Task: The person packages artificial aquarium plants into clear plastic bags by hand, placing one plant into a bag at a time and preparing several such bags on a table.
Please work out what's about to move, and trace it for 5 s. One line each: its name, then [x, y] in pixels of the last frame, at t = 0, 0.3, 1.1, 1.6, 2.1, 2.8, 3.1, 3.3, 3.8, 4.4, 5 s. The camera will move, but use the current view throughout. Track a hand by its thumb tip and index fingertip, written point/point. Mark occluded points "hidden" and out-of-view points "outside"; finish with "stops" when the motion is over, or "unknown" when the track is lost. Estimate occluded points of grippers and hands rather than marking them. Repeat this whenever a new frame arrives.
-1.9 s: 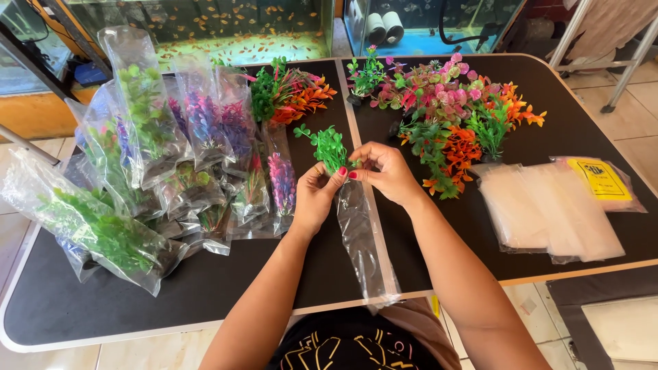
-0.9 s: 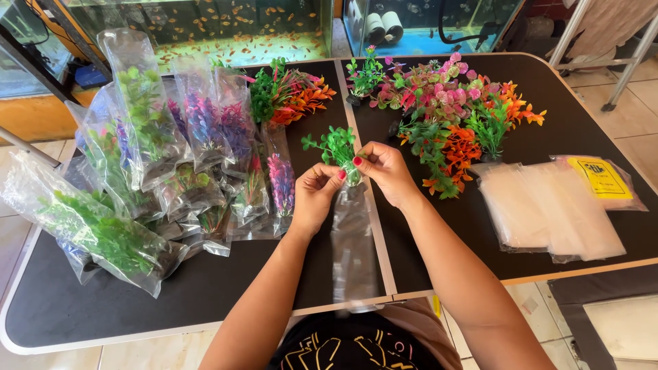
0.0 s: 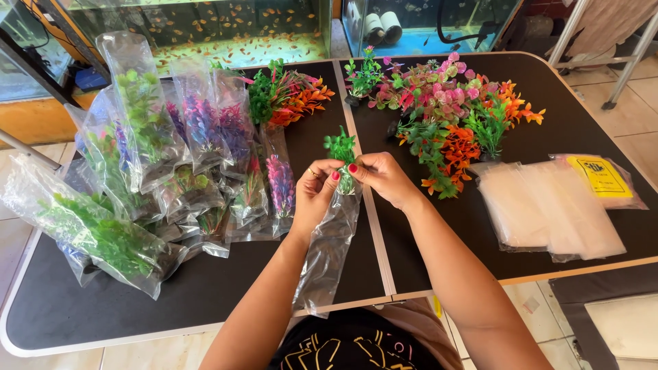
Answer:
small green plastic plant: [343, 161] [345, 163] [339, 168] [340, 172] [338, 177] [342, 178] [343, 181] [345, 174] [346, 182] [347, 188] [349, 184]
clear plastic bag: [329, 242] [340, 240] [336, 239] [336, 239] [336, 240] [340, 239] [344, 238] [342, 233] [356, 234] [336, 235] [344, 225]
left hand: [339, 170]/[339, 162] [349, 176]/[347, 168] [332, 165]/[333, 171] [334, 167]/[333, 171] [328, 165]/[330, 170] [334, 167]/[334, 172] [338, 169]/[333, 173] [339, 169]/[333, 168] [346, 175]/[337, 177] stops
right hand: [346, 166]/[353, 183] [348, 163]/[356, 177] [344, 170]/[349, 152] [344, 170]/[346, 178] [340, 184]/[343, 144] [340, 174]/[340, 169] [346, 162]/[342, 166] [351, 157]/[344, 156] [351, 161]/[354, 149] [354, 157]/[353, 160] [351, 176]/[353, 168]

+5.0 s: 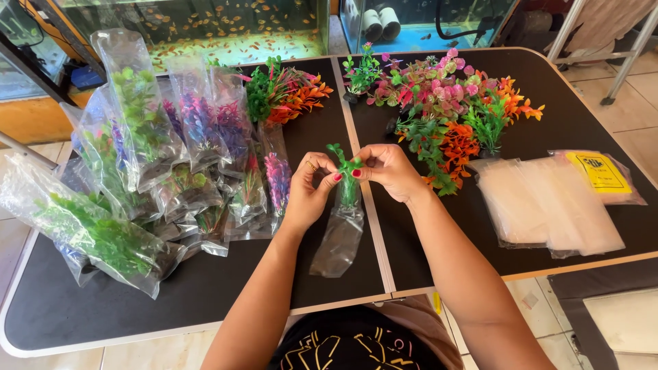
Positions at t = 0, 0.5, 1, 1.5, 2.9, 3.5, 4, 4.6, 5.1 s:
small green plastic plant: [347, 180] [343, 176] [343, 181] [343, 188] [347, 196] [342, 193] [344, 193] [336, 198] [334, 205]
clear plastic bag: [342, 221] [327, 221] [327, 225] [328, 226] [345, 238] [348, 234] [351, 226] [334, 227] [337, 222]
left hand: [342, 172]/[335, 172] [334, 170]/[331, 171] [334, 171]/[330, 172] [333, 169]/[332, 171] [357, 190]/[347, 179] [343, 173]/[343, 174] [351, 190]/[346, 170] [345, 185]/[336, 183] [319, 163]/[316, 171]
right hand: [349, 172]/[351, 164] [350, 174]/[346, 154] [351, 177]/[350, 174] [352, 183]/[359, 190] [372, 148]/[350, 162] [344, 170]/[342, 168] [350, 164]/[351, 162] [346, 161]/[346, 159] [320, 205]/[318, 204]

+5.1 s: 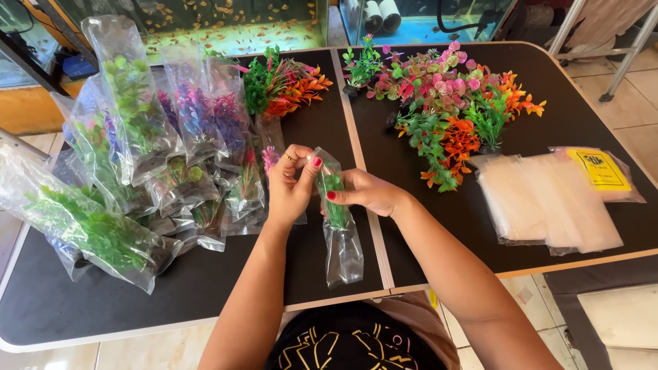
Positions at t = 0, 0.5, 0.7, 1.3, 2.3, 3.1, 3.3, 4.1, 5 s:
small green plastic plant: [335, 200] [333, 201] [336, 206] [339, 182] [359, 170] [365, 175] [365, 178] [366, 187] [354, 169]
clear plastic bag: [338, 218] [341, 218] [344, 217] [340, 183] [359, 171] [365, 176] [365, 178] [369, 181] [363, 152]
left hand: [320, 158]/[318, 166] [308, 156]/[308, 165] [304, 153]/[303, 168] [268, 144]/[274, 134] [351, 208]/[350, 199] [367, 204]/[362, 205] [364, 213]/[355, 210] [363, 212]/[360, 203] [361, 200]/[353, 190]
right hand: [322, 200]/[319, 200] [333, 219]/[327, 211] [342, 231]/[333, 220] [344, 203]/[339, 195] [370, 132]/[379, 139] [403, 117]/[402, 126] [404, 114]/[405, 126] [414, 109]/[410, 126] [373, 129]/[361, 135]

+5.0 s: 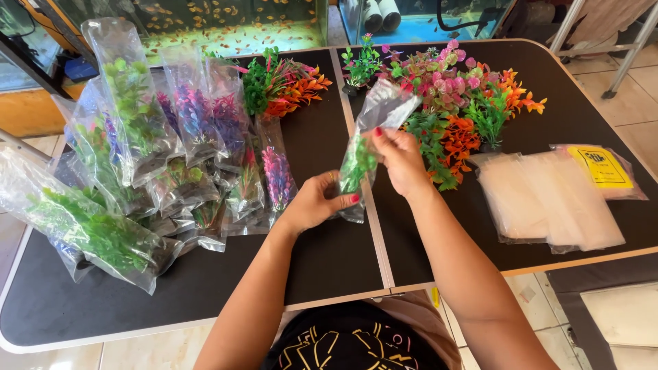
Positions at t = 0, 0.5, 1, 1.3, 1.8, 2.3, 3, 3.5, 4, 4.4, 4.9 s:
small green plastic plant: [357, 169] [361, 171] [364, 172] [363, 173] [364, 171] [351, 147] [361, 144] [355, 168] [366, 180] [361, 182] [350, 164]
clear plastic bag: [365, 151] [374, 153] [380, 157] [379, 162] [382, 158] [369, 118] [373, 116] [376, 139] [386, 159] [379, 166] [363, 142]
left hand: [364, 199]/[356, 190] [358, 205]/[356, 195] [360, 205]/[354, 194] [353, 204]/[349, 194] [348, 196]/[345, 187] [345, 175]/[339, 166] [341, 178]/[337, 177] [361, 207]/[351, 192] [359, 212]/[352, 200] [349, 217]/[343, 206] [354, 200]/[343, 188]
right hand: [375, 128]/[363, 135] [403, 115]/[384, 113] [398, 116]/[397, 115] [422, 106]/[421, 103] [437, 103]/[436, 99] [347, 159]/[346, 151] [353, 145]/[359, 138] [369, 135]/[367, 133] [422, 108]/[416, 110] [434, 101]/[423, 106] [377, 124]/[372, 124]

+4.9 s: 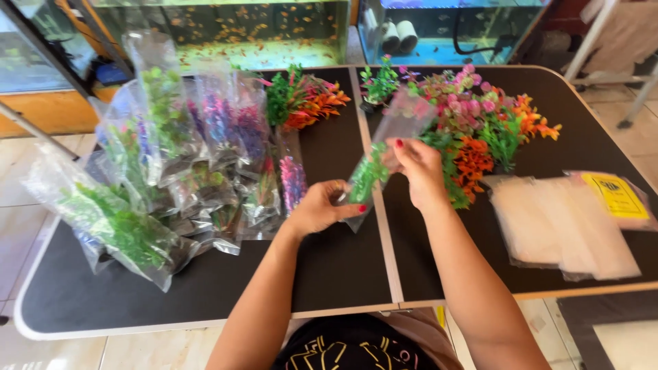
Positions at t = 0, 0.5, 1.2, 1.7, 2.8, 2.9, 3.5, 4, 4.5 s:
small green plastic plant: [367, 177] [366, 172] [339, 159] [296, 168] [286, 186] stops
clear plastic bag: [381, 156] [377, 156] [341, 146] [297, 148] [285, 174] stops
clear plastic bag: hidden hidden hidden hidden hidden hidden [592, 229] [601, 234] outside
left hand: [370, 211]/[360, 199] [366, 206]/[356, 196] [319, 162]/[313, 158] [300, 157]/[301, 150] [343, 182]/[328, 160] [348, 184]/[343, 165] [369, 198]/[374, 188] stops
right hand: [396, 140]/[391, 140] [431, 129]/[422, 131] [336, 179]/[338, 174] [306, 189]/[307, 173] [450, 213]/[447, 201] [517, 217]/[511, 202] [631, 283]/[614, 264] [648, 278]/[655, 283] outside

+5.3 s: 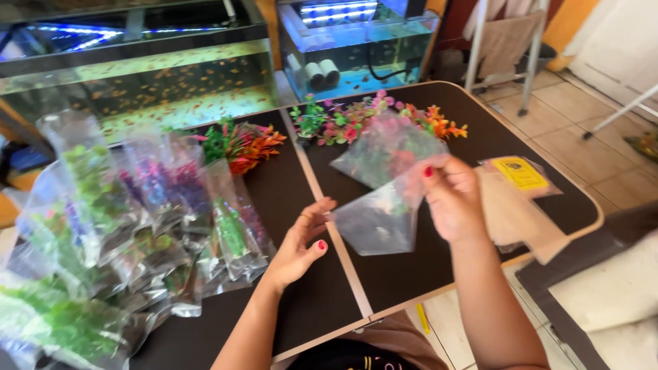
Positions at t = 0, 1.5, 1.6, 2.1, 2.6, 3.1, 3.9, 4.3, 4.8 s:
clear plastic bag: [386, 187] [306, 244] [306, 243] [305, 222] [333, 204] [337, 203] [326, 268] [327, 247] [308, 224]
left hand: [327, 244]/[329, 199] [298, 210]/[301, 209] [298, 209]/[298, 210] [311, 219]/[299, 205] [330, 244]/[318, 233] [332, 247]/[334, 251] [310, 219]/[302, 233] [326, 235]/[318, 231] [300, 217]/[301, 218]
right hand: [429, 167]/[426, 166] [307, 221]/[305, 220] [308, 224]/[306, 220] [310, 211]/[311, 209] [336, 182]/[338, 183] [343, 176]/[335, 169] [307, 214]/[306, 213] [317, 194]/[315, 197] [304, 226]/[303, 226]

